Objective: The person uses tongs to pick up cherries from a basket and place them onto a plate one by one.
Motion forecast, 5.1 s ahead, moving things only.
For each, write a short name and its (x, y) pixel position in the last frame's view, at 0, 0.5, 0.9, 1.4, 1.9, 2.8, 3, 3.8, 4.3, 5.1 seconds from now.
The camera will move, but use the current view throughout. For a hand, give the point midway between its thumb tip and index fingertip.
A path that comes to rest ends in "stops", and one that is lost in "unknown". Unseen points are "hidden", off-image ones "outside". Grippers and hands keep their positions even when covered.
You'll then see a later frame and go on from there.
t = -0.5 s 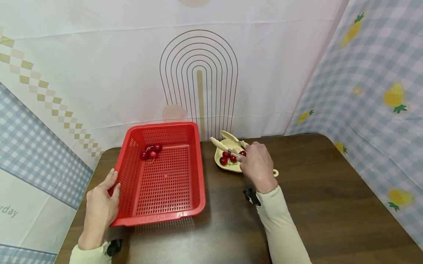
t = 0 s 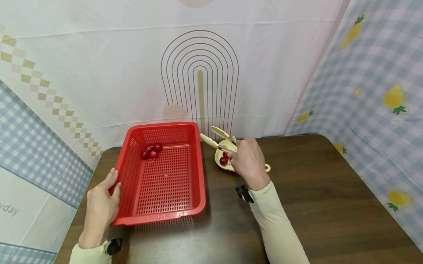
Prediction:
cream kitchen tongs: (228, 145) (216, 142) (207, 141) (200, 141) (192, 141) (179, 143) (177, 144) (167, 147) (165, 147) (166, 151)
right hand: (233, 154) (223, 152) (214, 149) (208, 148) (198, 151) (185, 149) (183, 148) (170, 148) (167, 148) (168, 151)

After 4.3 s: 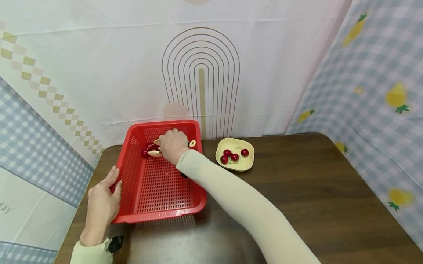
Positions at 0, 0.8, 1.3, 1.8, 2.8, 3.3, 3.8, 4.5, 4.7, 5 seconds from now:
cream kitchen tongs: (166, 146) (167, 150) (166, 148) (171, 146) (181, 142) (187, 145) (193, 148) (206, 152) (209, 151) (212, 150)
red cherry: (154, 153) (154, 153) (151, 150) (155, 146) (161, 140) (164, 141) (169, 142) (181, 142) (185, 140) (189, 138)
right hand: (168, 147) (168, 150) (169, 148) (174, 146) (191, 148) (196, 151) (201, 154) (211, 158) (213, 158) (218, 157)

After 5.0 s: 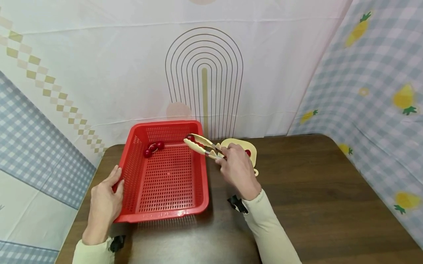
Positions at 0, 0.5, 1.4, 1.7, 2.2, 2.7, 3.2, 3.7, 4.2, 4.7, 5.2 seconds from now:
cream kitchen tongs: (214, 150) (227, 146) (243, 145) (244, 146) (246, 146) (245, 146) (242, 146) (238, 140) (230, 135) (218, 132) (204, 132)
red cherry: (191, 138) (205, 130) (226, 131) (229, 133) (237, 149) stops
right hand: (220, 157) (232, 150) (249, 149) (250, 151) (251, 151) (249, 153) (246, 154) (243, 149) (235, 147) (224, 143) (211, 141)

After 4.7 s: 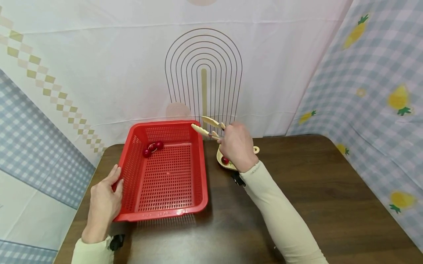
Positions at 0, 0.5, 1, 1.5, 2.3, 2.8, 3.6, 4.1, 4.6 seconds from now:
cream kitchen tongs: (217, 132) (204, 132) (194, 133) (186, 136) (176, 141) stops
right hand: (223, 143) (210, 141) (200, 142) (191, 142) (181, 144) (177, 146) (175, 143) (175, 144) (178, 143)

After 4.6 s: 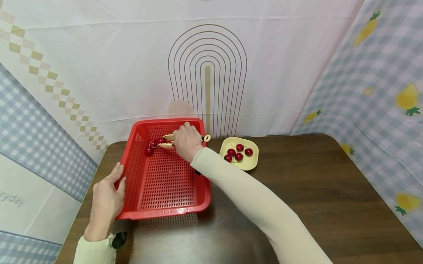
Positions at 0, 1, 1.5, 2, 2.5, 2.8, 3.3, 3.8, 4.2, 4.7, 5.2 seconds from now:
cream kitchen tongs: (178, 141) (186, 141) (193, 143) (198, 149) (206, 152) (206, 154) (208, 154) (215, 151) (223, 149) (231, 146) (242, 145)
red cherry: (162, 141) (166, 139) (169, 139) (173, 142) (179, 142) (179, 143) (180, 142) (187, 136) (195, 132) (205, 128) (217, 126)
right hand: (181, 141) (196, 144) (202, 150) (207, 155) (212, 159) (214, 161) (214, 160) (221, 157) (229, 156) (237, 152) (247, 149)

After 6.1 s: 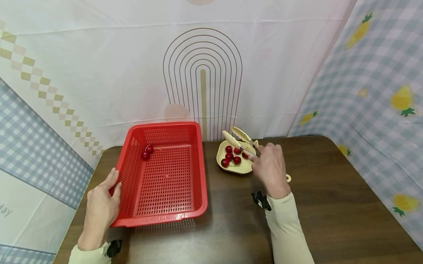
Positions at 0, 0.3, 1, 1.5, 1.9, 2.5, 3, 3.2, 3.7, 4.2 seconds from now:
cream kitchen tongs: (249, 148) (249, 148) (243, 148) (238, 143) (228, 138) (214, 137) (200, 138) (196, 137) (185, 141) (177, 146)
right hand: (255, 153) (254, 154) (249, 155) (242, 152) (233, 148) (219, 147) (209, 147) (204, 147) (193, 147) (181, 147)

